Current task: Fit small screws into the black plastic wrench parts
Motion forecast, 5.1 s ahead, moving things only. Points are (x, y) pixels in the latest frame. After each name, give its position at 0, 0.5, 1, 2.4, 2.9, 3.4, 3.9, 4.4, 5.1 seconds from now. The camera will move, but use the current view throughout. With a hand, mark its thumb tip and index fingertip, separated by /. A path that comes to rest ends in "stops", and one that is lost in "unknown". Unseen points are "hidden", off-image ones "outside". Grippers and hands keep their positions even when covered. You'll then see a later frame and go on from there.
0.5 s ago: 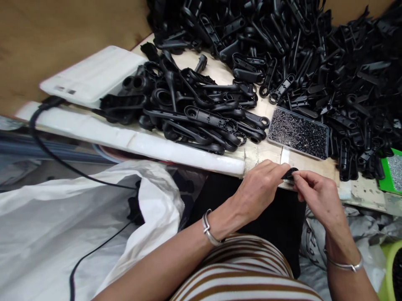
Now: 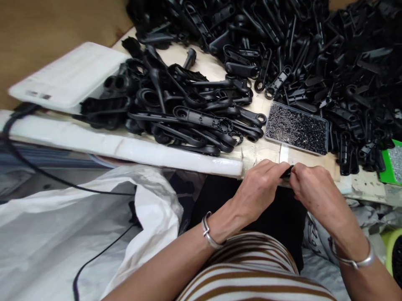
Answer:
black plastic wrench part: (286, 173) (289, 174) (298, 181) (240, 87) (253, 97) (291, 160) (275, 159) (289, 166) (290, 171)
left hand: (276, 173)/(288, 172) (282, 177)/(290, 173) (295, 187)/(300, 185) (247, 113)/(255, 121) (254, 108)/(260, 97) (281, 163)/(286, 159) (266, 132)/(269, 130) (280, 172)/(282, 172) (279, 175)/(291, 168)
right hand: (295, 176)/(293, 184) (312, 178)/(313, 168) (302, 181)/(304, 170) (356, 146)/(360, 130) (361, 165)/(369, 150) (294, 165)/(297, 154) (293, 167)/(291, 160) (309, 171)/(304, 166) (300, 172)/(292, 179)

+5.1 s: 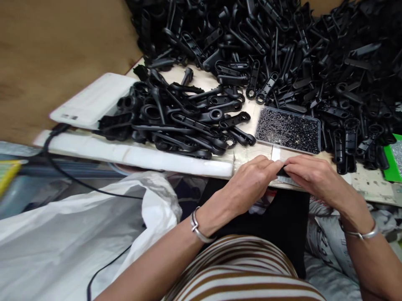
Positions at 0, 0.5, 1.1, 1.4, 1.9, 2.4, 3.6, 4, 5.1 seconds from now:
left hand: (271, 176)/(281, 169) (271, 176)/(275, 176) (274, 177)/(277, 178) (275, 178)/(277, 178) (274, 178)/(277, 180) (275, 175)/(277, 177) (280, 131)/(283, 139) (280, 129)/(285, 132) (292, 145)/(290, 135)
right hand: (290, 172)/(283, 180) (289, 169)/(283, 173) (291, 176)/(285, 177) (290, 176)/(289, 181) (295, 178)/(295, 184) (295, 175)/(292, 181) (303, 141)/(305, 141) (304, 142)/(304, 139) (299, 146)/(299, 138)

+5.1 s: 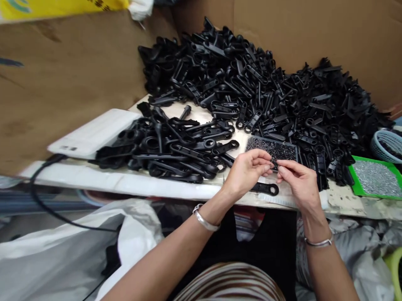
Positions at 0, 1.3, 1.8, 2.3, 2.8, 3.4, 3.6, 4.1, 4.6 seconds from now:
small dark screw: (275, 168) (277, 187) (276, 186) (278, 185) (277, 185) (277, 187) (277, 186) (277, 186) (277, 191)
left hand: (273, 168)/(271, 160) (277, 191)/(279, 173) (278, 186)/(272, 173) (277, 186)/(270, 175) (278, 187)/(267, 175) (276, 190)/(267, 180) (276, 190)/(268, 179) (272, 189)/(273, 178) (256, 195)/(264, 187)
right hand: (278, 169)/(278, 162) (278, 192)/(279, 188) (275, 190)/(278, 186) (279, 191)/(283, 187) (278, 189)/(282, 187) (276, 191)/(279, 188) (278, 190)/(278, 188) (281, 187)/(279, 188) (281, 193)/(280, 196)

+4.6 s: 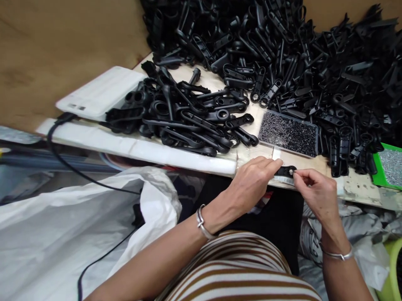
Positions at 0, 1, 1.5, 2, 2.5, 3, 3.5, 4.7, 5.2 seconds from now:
black plastic wrench part: (284, 171) (284, 171) (281, 172) (289, 177) (291, 175) (281, 164) hidden hidden hidden
left hand: (268, 174)/(279, 167) (269, 173)/(273, 183) (271, 174)/(275, 182) (281, 188)/(284, 193) (282, 186)/(279, 193) (272, 168)/(274, 170) (310, 152)/(304, 156) (289, 214)/(290, 210) (282, 239)/(284, 245)
right hand: (296, 174)/(294, 178) (292, 176)/(292, 187) (289, 176)/(288, 182) (298, 182)/(307, 170) (293, 181)/(298, 165) (315, 200)/(314, 183) (327, 215)/(323, 205) (304, 211)/(305, 212) (293, 252)/(296, 260)

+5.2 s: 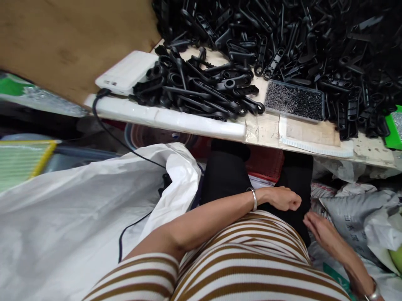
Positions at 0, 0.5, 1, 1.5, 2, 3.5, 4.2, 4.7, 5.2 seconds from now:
left hand: (292, 205)/(295, 210) (244, 177)/(255, 180) (224, 158)/(229, 155) (227, 158)/(230, 155) (222, 157)/(221, 152) (218, 166)/(215, 170) (206, 172)/(202, 175) (201, 170)/(200, 176) (214, 164)/(213, 169)
right hand: (304, 216)/(308, 224) (309, 225)/(315, 234) (310, 226)/(314, 235) (307, 222)/(310, 230) (306, 221)/(311, 230) (244, 173)/(247, 175) (246, 184)/(244, 190) (248, 183)/(247, 190) (260, 188)/(257, 192)

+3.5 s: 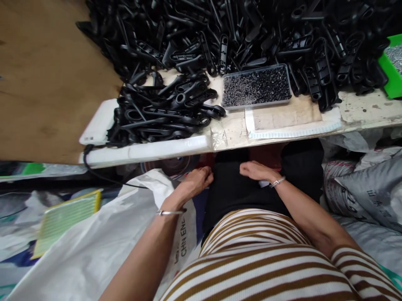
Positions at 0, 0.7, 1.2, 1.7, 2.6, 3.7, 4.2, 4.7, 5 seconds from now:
left hand: (213, 176)/(212, 180) (203, 184)/(202, 187) (198, 183)/(200, 188) (207, 175)/(208, 179) unknown
right hand: (239, 175)/(243, 176) (243, 185)/(243, 192) (245, 183)/(247, 190) (258, 186)/(258, 190) (260, 187)/(259, 187) (248, 185)/(247, 189) (251, 182)/(248, 186) (250, 182)/(253, 181) (257, 178)/(256, 179)

